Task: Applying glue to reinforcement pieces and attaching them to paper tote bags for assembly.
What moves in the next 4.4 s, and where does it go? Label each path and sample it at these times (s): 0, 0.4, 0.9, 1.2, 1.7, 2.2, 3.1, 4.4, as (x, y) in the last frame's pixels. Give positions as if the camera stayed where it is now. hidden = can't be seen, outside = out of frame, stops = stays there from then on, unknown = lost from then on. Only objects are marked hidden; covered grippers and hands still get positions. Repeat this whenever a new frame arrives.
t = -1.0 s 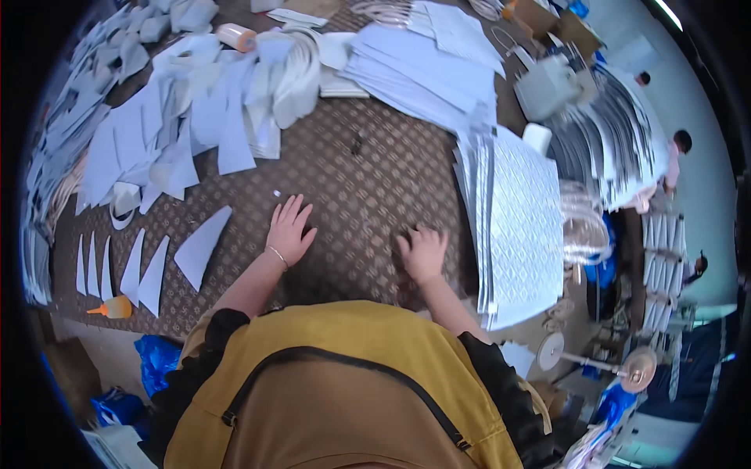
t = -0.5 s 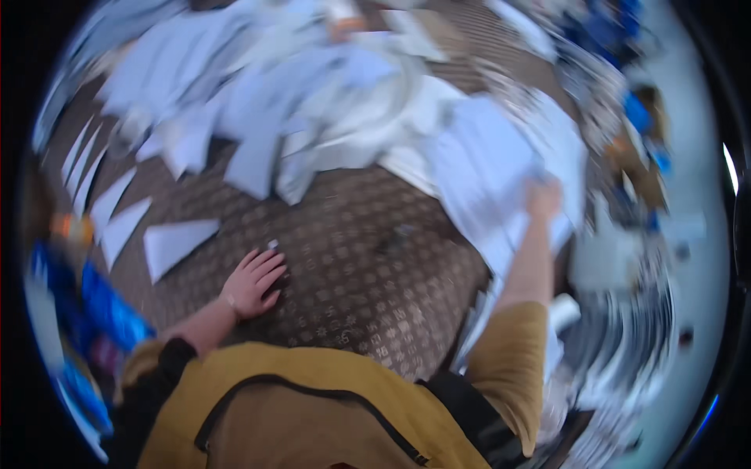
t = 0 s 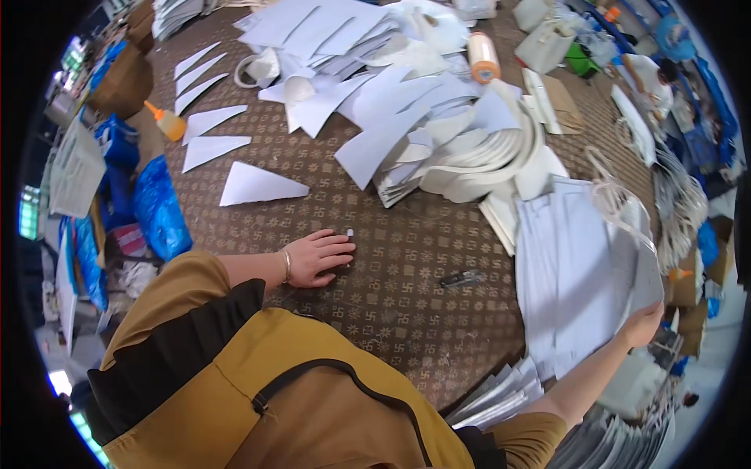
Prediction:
white tote bag panel with handle: (634, 258) (600, 360) (355, 312) (345, 319) (347, 322) stops
triangular white reinforcement piece: (375, 147) (375, 147) (375, 147) (375, 147) (382, 149) (312, 262) (274, 273) (267, 269)

